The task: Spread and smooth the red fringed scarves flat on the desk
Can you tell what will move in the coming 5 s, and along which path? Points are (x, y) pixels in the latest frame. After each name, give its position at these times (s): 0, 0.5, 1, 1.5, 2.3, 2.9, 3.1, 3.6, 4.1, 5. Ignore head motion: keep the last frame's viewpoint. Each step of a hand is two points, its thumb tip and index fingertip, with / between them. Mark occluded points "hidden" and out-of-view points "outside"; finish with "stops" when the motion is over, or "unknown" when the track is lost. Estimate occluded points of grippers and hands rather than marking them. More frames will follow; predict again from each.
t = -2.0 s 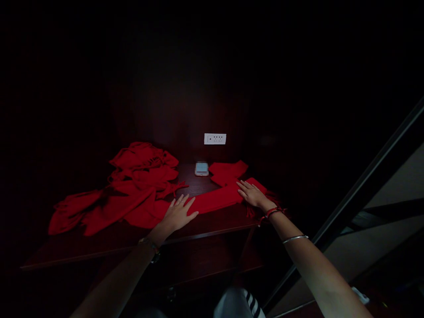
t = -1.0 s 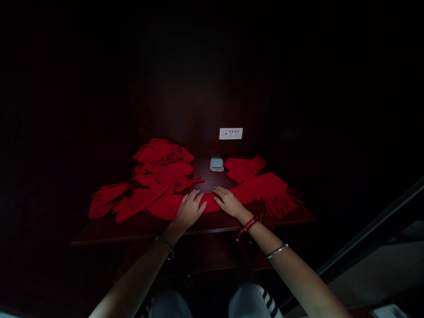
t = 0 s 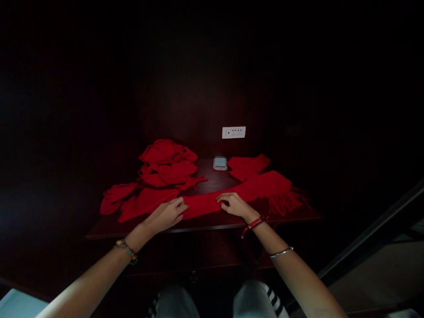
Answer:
left hand: (182, 213)/(186, 209) (171, 198)/(176, 198) (170, 207)/(180, 207) (164, 200)/(175, 198) (183, 194)/(187, 189) (170, 202)/(170, 196) (165, 204)/(167, 191) (157, 203)/(162, 200) (154, 212)/(163, 209) (170, 214)/(178, 208)
right hand: (223, 204)/(216, 204) (224, 198)/(218, 199) (225, 204)/(219, 206) (222, 201)/(216, 200) (221, 201)/(215, 195) (222, 201)/(216, 196) (224, 201)/(217, 195) (221, 203)/(216, 200) stops

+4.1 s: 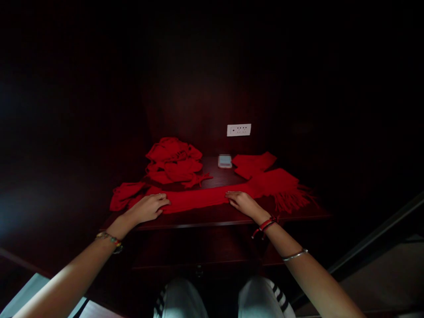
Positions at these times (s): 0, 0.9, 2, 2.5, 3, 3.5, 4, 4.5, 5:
red fringed scarf: (200, 198) (204, 196) (211, 196) (212, 196) (208, 196) (214, 196) (203, 196) (203, 196) (199, 197)
left hand: (162, 207)/(170, 205) (177, 210)/(184, 204) (205, 200)/(206, 189) (203, 200)/(204, 188) (202, 200)/(204, 189) (203, 200)/(205, 188) (188, 201)/(190, 190) (180, 205)/(187, 200) (162, 197)/(172, 197)
right hand: (230, 200)/(223, 197) (235, 200)/(224, 196) (217, 196)/(222, 187) (220, 198)/(219, 189) (213, 196)/(212, 188) (224, 194)/(222, 185) (218, 198)/(217, 189) stops

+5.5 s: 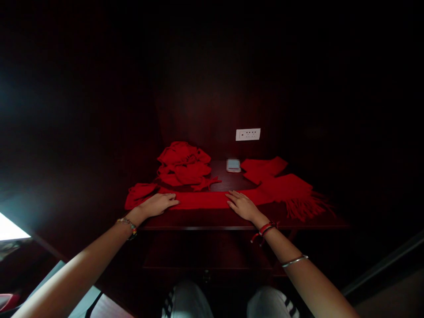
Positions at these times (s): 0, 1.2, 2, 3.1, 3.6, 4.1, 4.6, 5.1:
red fringed scarf: (207, 201) (218, 200) (212, 200) (212, 199) (218, 198) (215, 200) (213, 194) (222, 185)
left hand: (166, 203)/(179, 204) (213, 202)/(213, 194) (203, 201)/(203, 193) (202, 201)/(202, 193) (201, 201)/(202, 193) (218, 193)/(219, 191) (221, 187)/(221, 189) (230, 175)/(234, 170)
right hand: (228, 202)/(226, 195) (221, 202)/(221, 194) (221, 203)/(220, 194) (222, 200)/(223, 191) (237, 201)/(238, 191) (228, 206)/(226, 207) (221, 207)/(219, 201) (242, 188)/(232, 183)

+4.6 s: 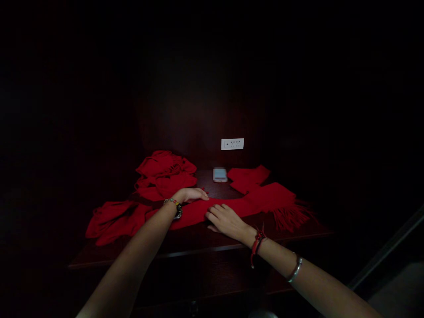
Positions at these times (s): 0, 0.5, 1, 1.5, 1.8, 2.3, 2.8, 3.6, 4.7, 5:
red fringed scarf: (200, 209) (209, 198) (257, 181) (263, 193) (249, 194) (212, 211) stops
left hand: (209, 201)/(208, 203) (218, 187)/(222, 181) (267, 165)/(272, 160) (274, 180)/(274, 173) (243, 192)/(241, 181) (182, 217)/(185, 200) (138, 187)/(147, 182) (128, 209)/(139, 199) (182, 218)/(182, 216) (173, 216)/(183, 213)
right hand: (210, 224)/(207, 217) (230, 201)/(220, 195) (288, 175)/(281, 171) (292, 192)/(285, 189) (284, 188)/(275, 182) (231, 213)/(229, 195) (240, 213)/(229, 205) (239, 212)/(231, 207) (230, 211)/(221, 208) (231, 211)/(222, 209)

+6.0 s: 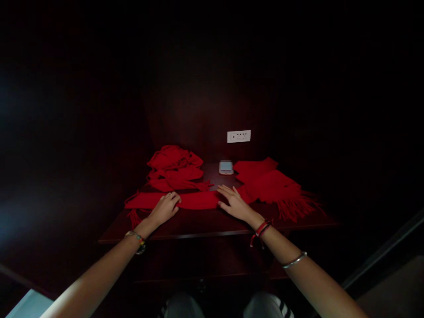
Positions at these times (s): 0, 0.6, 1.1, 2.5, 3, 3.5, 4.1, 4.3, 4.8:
red fringed scarf: (209, 200) (201, 199) (200, 200) (197, 201) (201, 200) (202, 200) (201, 201) (219, 198) (213, 199)
left hand: (176, 205)/(180, 203) (149, 195)/(156, 194) (124, 192)/(133, 181) (176, 203)/(177, 196) (189, 206)/(190, 196) (192, 210)/(195, 209) (188, 207)/(191, 198) (183, 205)/(183, 196) (184, 205)/(182, 196)
right hand: (220, 202)/(215, 191) (208, 207)/(207, 197) (209, 208)/(208, 197) (209, 208)/(206, 198) (212, 208)/(205, 205) (213, 210)/(207, 209) (205, 211)/(205, 200) (193, 210)/(193, 198) (222, 199)/(226, 190)

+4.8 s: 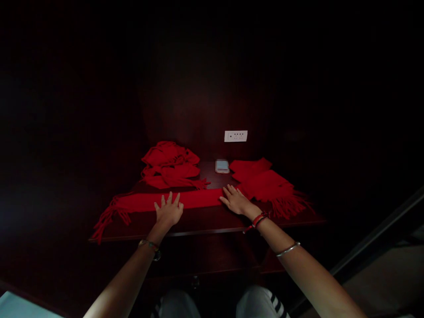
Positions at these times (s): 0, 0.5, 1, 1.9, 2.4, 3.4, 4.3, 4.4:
red fringed scarf: (209, 198) (210, 197) (208, 198) (212, 190) (212, 186) (262, 180) (255, 184) (256, 184)
left hand: (180, 203)/(179, 194) (179, 202)/(174, 194) (182, 202)/(183, 192) (210, 186)/(210, 187) (216, 176)/(219, 172) (251, 184)/(246, 172) (230, 190)/(228, 188) (227, 190)/(223, 188)
right hand: (219, 198)/(223, 189) (225, 197)/(228, 188) (218, 206)/(218, 196) (212, 205)/(210, 196) (227, 190)/(221, 184) (294, 181)/(287, 178) (241, 205)/(234, 199) (238, 206)/(233, 201)

